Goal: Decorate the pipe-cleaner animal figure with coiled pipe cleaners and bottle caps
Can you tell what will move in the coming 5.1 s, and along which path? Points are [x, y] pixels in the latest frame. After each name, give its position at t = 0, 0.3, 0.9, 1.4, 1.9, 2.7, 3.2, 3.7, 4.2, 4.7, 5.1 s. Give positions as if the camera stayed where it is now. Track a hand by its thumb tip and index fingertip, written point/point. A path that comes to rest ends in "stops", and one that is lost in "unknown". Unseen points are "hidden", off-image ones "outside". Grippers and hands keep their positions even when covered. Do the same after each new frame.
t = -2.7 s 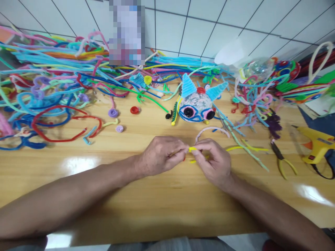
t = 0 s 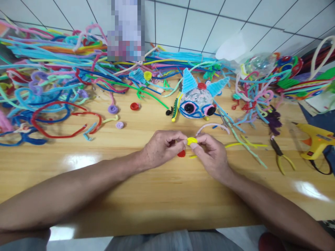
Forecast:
left hand: [185, 143]/[187, 148] [185, 143]/[188, 148] [185, 144]/[187, 148] [185, 143]/[187, 147] [186, 143]/[187, 147] [190, 141]/[192, 144] stops

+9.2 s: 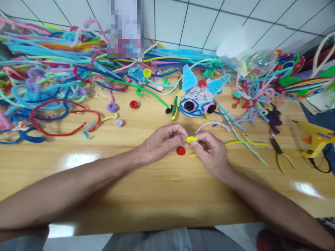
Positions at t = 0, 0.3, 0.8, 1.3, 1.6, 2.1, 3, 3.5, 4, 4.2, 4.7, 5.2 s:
yellow pipe-cleaner coil: [192, 139] [192, 140] [191, 140] [192, 140] [191, 139] [192, 139] [193, 138] [193, 138] [191, 140] [191, 140] [190, 141] [181, 140]
left hand: [187, 139]/[186, 141] [186, 139]/[186, 141] [186, 139]/[186, 142] [188, 138]/[186, 142] [187, 136]/[186, 139] [188, 139]/[185, 141] [191, 139]/[188, 142] [190, 139]/[188, 143] [186, 140]/[186, 144] [186, 140]/[186, 144] [187, 141]/[186, 145] [173, 137]/[174, 140]
right hand: [192, 141]/[194, 145] [192, 141]/[193, 146] [192, 141]/[193, 146] [191, 141]/[193, 145] [192, 141]/[193, 145] [191, 141]/[194, 144] [192, 141]/[193, 144] [191, 141]/[192, 143] [191, 140]/[191, 141] [191, 139]/[192, 142] [190, 140]/[193, 143] [189, 142]/[187, 140]

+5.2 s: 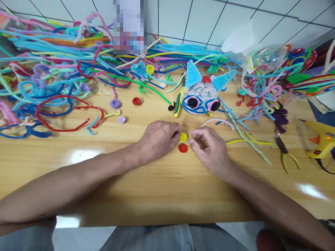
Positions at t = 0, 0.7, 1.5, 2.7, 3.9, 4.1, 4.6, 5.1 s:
left hand: [175, 134]/[176, 137] [177, 135]/[175, 140] [177, 139]/[175, 141] [172, 138]/[170, 144] [177, 140]/[176, 142] [179, 142]/[178, 142] [176, 144]/[177, 143] [177, 145]/[180, 139]
right hand: [191, 140]/[189, 137] [188, 143]/[181, 141] [189, 143]/[183, 141] [188, 137]/[182, 135] [185, 137]/[182, 138] [184, 138]/[181, 138] [186, 137]/[179, 134] [186, 139]/[180, 132]

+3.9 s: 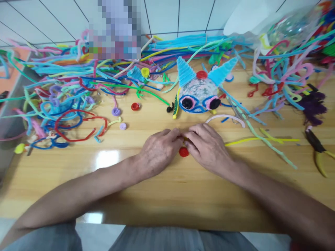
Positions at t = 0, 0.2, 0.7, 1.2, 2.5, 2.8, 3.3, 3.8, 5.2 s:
red pipe-cleaner coil: [184, 151] [184, 151] [184, 151] [184, 151] [184, 151] [184, 151] [184, 151] [184, 151] [183, 138]
left hand: [178, 142]/[178, 144] [180, 145]/[180, 144] [177, 147]/[179, 145] [178, 147]/[182, 141] [179, 148]/[182, 140] [179, 149]/[182, 140] [177, 147]/[180, 140] [182, 153]/[187, 142] [173, 141]/[179, 139]
right hand: [187, 139]/[183, 139] [186, 139]/[183, 140] [187, 139]/[181, 136] [187, 141]/[180, 134] [187, 141]/[182, 136] [187, 141]/[183, 134] [191, 140]/[185, 135] [196, 137]/[188, 137] [186, 141]/[183, 138]

